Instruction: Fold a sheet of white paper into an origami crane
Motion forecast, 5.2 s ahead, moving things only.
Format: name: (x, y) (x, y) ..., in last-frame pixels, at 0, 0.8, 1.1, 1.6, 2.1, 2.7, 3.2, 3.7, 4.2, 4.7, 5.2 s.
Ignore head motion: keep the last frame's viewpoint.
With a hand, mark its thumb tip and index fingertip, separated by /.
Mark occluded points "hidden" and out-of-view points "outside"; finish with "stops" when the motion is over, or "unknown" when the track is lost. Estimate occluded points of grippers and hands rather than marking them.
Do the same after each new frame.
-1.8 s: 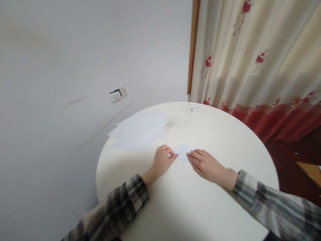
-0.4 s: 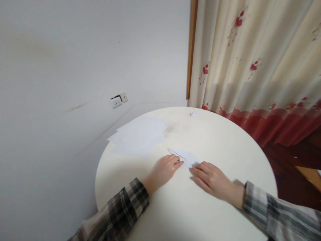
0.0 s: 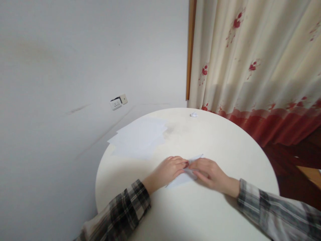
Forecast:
left hand: (186, 171)/(191, 168) (188, 181)/(191, 176) (189, 179)/(192, 177) (190, 178)/(190, 181) (187, 172)/(188, 175) (190, 174)/(188, 175) (188, 173)/(186, 175) (187, 171)/(186, 173) (187, 172)/(186, 173) (189, 171)/(192, 170) (190, 170)/(191, 171)
right hand: (194, 176)/(187, 173) (195, 185)/(192, 180) (194, 175)/(195, 179) (195, 179)/(196, 182) (194, 170)/(195, 174) stops

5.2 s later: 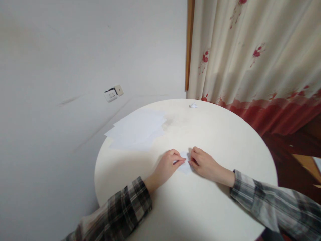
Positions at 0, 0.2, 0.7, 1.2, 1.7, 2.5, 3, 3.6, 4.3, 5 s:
left hand: (184, 161)/(186, 162) (185, 162)/(185, 164) (184, 162)/(184, 164) (184, 162)/(182, 163) (176, 167)/(183, 165) (175, 161)/(176, 156) (173, 167)/(176, 167) (170, 166)/(178, 163) (179, 179)/(185, 163) (176, 179)/(182, 161)
right hand: (190, 161)/(191, 163) (190, 161)/(191, 163) (191, 165)/(185, 163) (189, 166)/(186, 164) (188, 167)/(188, 167) (188, 166)/(189, 167) (189, 167)/(189, 167) (188, 166)/(188, 166) (193, 170)/(183, 163) (194, 169)/(187, 164)

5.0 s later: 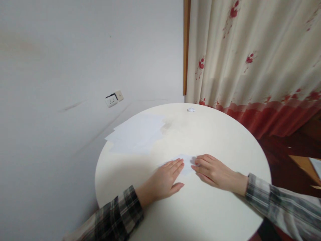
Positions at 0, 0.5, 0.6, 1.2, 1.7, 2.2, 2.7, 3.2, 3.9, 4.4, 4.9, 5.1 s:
folded white paper: (187, 165) (187, 165) (187, 166) (192, 171) (190, 170) (188, 168) (186, 162) (186, 162) (186, 167) (187, 170) (183, 167) (184, 170)
left hand: (181, 185)/(186, 166) (182, 186)/(186, 167) (182, 184)/(186, 168) (190, 173)/(189, 173) (190, 169)/(189, 168) (188, 178)/(190, 172) (185, 175)/(188, 171) (182, 179)/(185, 169) (186, 177)/(187, 172) (184, 167)/(186, 171) (183, 162)/(185, 162) (182, 163)/(184, 163)
right hand: (199, 174)/(192, 169) (202, 172)/(197, 171) (199, 167)/(194, 165) (193, 168)/(192, 164) (194, 166)/(191, 167) (195, 176)/(189, 175) (193, 175)/(188, 172) (197, 173)/(192, 169) (191, 172)/(193, 173) (191, 170)/(190, 170) (195, 159)/(189, 157) (196, 166)/(190, 162)

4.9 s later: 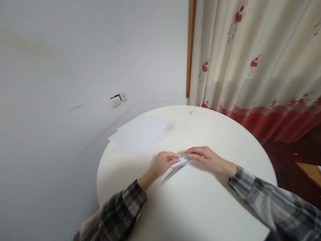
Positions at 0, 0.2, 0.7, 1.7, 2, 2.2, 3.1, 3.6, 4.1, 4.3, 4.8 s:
folded white paper: (180, 165) (180, 168) (187, 173) (185, 168) (177, 169) (177, 171) (185, 163) stops
left hand: (179, 160)/(181, 160) (179, 162)/(181, 161) (180, 164)/(182, 166) (180, 162)/(182, 156) (181, 163)/(184, 157) (181, 167)/(186, 160) (186, 174)/(185, 174) (184, 165)/(181, 169) (182, 165)/(178, 167) stops
right hand: (190, 157)/(185, 156) (191, 164)/(186, 160) (188, 168)/(187, 165) (186, 164)/(184, 158) (189, 164)/(185, 166) (195, 159)/(189, 159) (189, 174)/(191, 174) (189, 163)/(191, 168) (189, 164)/(192, 167) stops

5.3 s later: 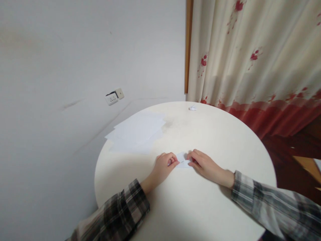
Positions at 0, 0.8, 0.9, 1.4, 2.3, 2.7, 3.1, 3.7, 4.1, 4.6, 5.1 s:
left hand: (178, 162)/(177, 163) (176, 164)/(174, 166) (175, 164)/(173, 166) (173, 166)/(171, 167) (183, 189)/(183, 165) (178, 186)/(177, 165) (175, 183)/(174, 163) (184, 187)/(185, 163) (188, 190)/(188, 167) (189, 191)/(189, 170) (187, 187)/(189, 169)
right hand: (190, 163)/(188, 161) (190, 164)/(186, 166) (190, 164)/(186, 166) (190, 163)/(185, 166) (193, 165)/(185, 166) (192, 167)/(184, 165) (192, 166)/(183, 163) (194, 161)/(191, 165) (189, 165)/(192, 166) (193, 172)/(195, 172) (193, 167)/(194, 170)

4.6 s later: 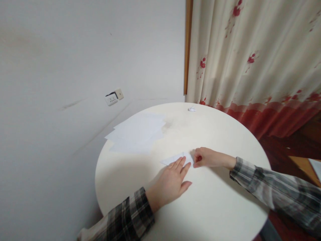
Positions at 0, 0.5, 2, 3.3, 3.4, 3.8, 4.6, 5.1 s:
folded white paper: (182, 158) (180, 157) (181, 153) (185, 155) stops
left hand: (191, 184)/(191, 165) (189, 180)/(191, 163) (173, 161)/(182, 153) (184, 156)/(182, 159) (185, 157)/(182, 160) (184, 157)/(180, 160) (186, 159)/(189, 157) (187, 159)/(188, 157)
right hand: (195, 166)/(196, 167) (194, 162)/(196, 164) (191, 165)/(183, 161) (189, 155)/(191, 158) (189, 156)/(191, 158) (190, 157)/(194, 160) stops

